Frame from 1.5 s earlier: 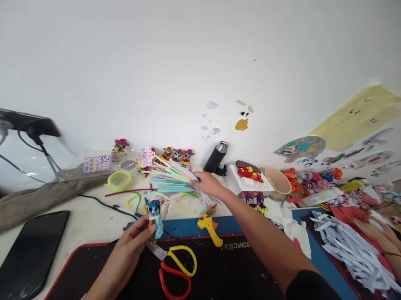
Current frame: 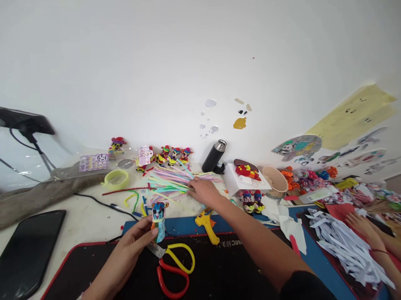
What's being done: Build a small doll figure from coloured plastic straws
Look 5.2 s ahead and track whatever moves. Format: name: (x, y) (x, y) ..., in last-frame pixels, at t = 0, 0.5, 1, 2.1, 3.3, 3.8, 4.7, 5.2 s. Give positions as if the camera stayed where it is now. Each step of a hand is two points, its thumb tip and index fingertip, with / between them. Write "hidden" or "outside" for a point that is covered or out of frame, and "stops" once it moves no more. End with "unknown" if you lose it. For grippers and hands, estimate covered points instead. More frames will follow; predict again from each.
small blue doll figure: (159, 220) (159, 220) (161, 221) (163, 223) (167, 231) (177, 256) (178, 259) (180, 266)
long green straws: hidden hidden hidden (174, 189) (178, 189) (169, 217) (165, 220) (165, 220)
left hand: (158, 226)/(159, 217) (160, 226)/(161, 218) (161, 226)/(162, 219) (163, 229)/(167, 220) (167, 240)/(174, 227) (176, 270)/(186, 255) (176, 274)/(183, 265) (178, 284)/(185, 271)
right hand: (188, 192)/(189, 187) (196, 178)/(197, 179) (186, 187)/(185, 184) (190, 192)/(190, 193) (195, 194)/(196, 195) (185, 224)/(188, 225) (172, 182)/(171, 182) (180, 176)/(181, 179)

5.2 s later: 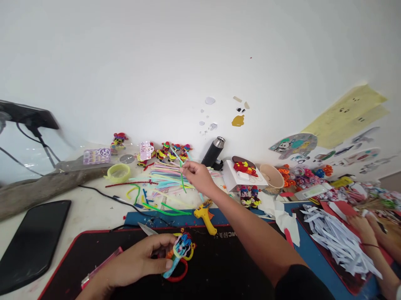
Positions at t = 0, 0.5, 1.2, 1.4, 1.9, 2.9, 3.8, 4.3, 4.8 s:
bunch of pastel straws: (178, 177) (178, 177) (178, 177) (178, 177) (178, 177) (181, 171) (185, 181) (183, 181) (183, 177)
long green straws: (165, 210) (165, 210) (161, 210) (163, 207) (167, 218) (172, 220) stops
short green straw piece: (183, 182) (166, 206) hidden hidden hidden hidden hidden hidden hidden
right hand: (180, 169)/(181, 173) (173, 209)/(173, 205) (181, 211)/(180, 210) (183, 211)/(182, 209) (181, 227)/(181, 226) (185, 180)/(184, 175) (192, 177)/(194, 178) (198, 191)/(201, 180) (197, 180)/(200, 180)

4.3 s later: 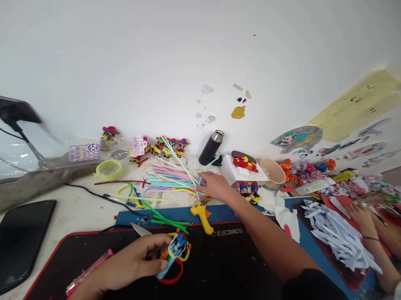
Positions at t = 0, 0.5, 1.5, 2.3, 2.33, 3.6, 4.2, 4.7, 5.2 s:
bunch of pastel straws: (179, 178) (178, 173) (177, 176) (175, 177) (175, 177) (176, 179) (171, 171) (172, 172) (177, 175)
right hand: (195, 188)/(198, 177) (194, 176)/(197, 177) (195, 180)/(195, 180) (191, 185)/(191, 183) (191, 185)/(191, 182) (191, 176)/(193, 169) (188, 180)/(185, 176) (185, 180)/(183, 171) (176, 191)/(176, 191)

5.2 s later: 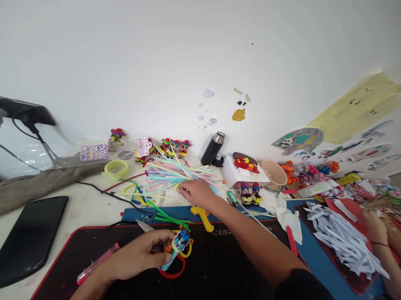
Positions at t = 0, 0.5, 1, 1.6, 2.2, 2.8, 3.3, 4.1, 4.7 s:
small blue doll figure: (179, 246) (178, 248) (179, 248) (179, 247) (167, 232) (145, 200) (144, 200) (146, 201) (157, 215)
long green straws: (170, 218) (170, 218) (170, 218) (170, 218) (170, 218) (162, 216) (164, 208) (164, 214) (167, 211)
left hand: (177, 260)/(178, 255) (176, 265)/(179, 255) (176, 266)/(179, 257) (176, 264)/(180, 255) (165, 243)/(172, 235) (145, 208)/(147, 201) (146, 207)/(146, 201) (146, 208)/(147, 205) (155, 223)/(162, 211)
right hand: (179, 190)/(178, 191) (169, 191)/(167, 187) (163, 194)/(162, 194) (166, 190)/(166, 190) (165, 190)/(166, 191) (170, 226)/(174, 219) (173, 214)/(178, 214) (177, 219)/(178, 213) (173, 215)/(175, 211)

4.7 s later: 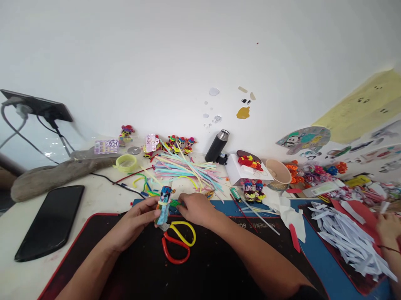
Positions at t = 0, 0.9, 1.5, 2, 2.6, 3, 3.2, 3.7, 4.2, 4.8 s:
small blue doll figure: (164, 204) (176, 230) (177, 231) (177, 230) (178, 231) stops
long green straws: (173, 203) (149, 186) (152, 188) (149, 183) (162, 175) stops
left hand: (163, 211)/(169, 202) (170, 242)/(178, 234) (174, 243)/(181, 236) (175, 242)/(183, 233) (176, 240)/(182, 236) stops
right hand: (179, 207)/(180, 203) (156, 187)/(156, 185) (170, 204)/(171, 202) (161, 196)/(163, 194) (190, 171)/(189, 172) (189, 166)/(191, 164) (189, 167)/(191, 165) (188, 178)/(188, 176) (188, 177)/(188, 174) (189, 174)/(189, 170)

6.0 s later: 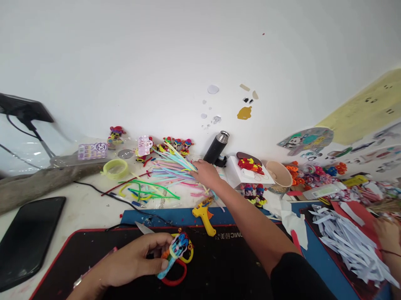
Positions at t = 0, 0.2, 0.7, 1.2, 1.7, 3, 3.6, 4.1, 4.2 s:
small blue doll figure: (176, 251) (176, 251) (177, 251) (178, 250) (178, 250) (168, 221) (148, 201) stops
bunch of pastel straws: (180, 171) (179, 171) (179, 166) (181, 175) (179, 177) stops
lavender straw: hidden hidden hidden hidden hidden hidden (166, 194) (146, 208) (147, 208)
left hand: (173, 267)/(178, 258) (173, 266)/(178, 258) (175, 266)/(179, 258) (175, 266)/(179, 258) (175, 266)/(179, 257) (167, 231)/(173, 221) (151, 208)/(149, 207) (156, 210)/(156, 211) (157, 210)/(157, 211)
right hand: (189, 173)/(191, 166) (188, 180)/(188, 167) (190, 170)/(193, 172) (189, 176)/(191, 173) (194, 178)/(192, 174) (187, 178)/(187, 179) (180, 191)/(180, 195) (166, 207)/(168, 212) (165, 207)/(167, 211)

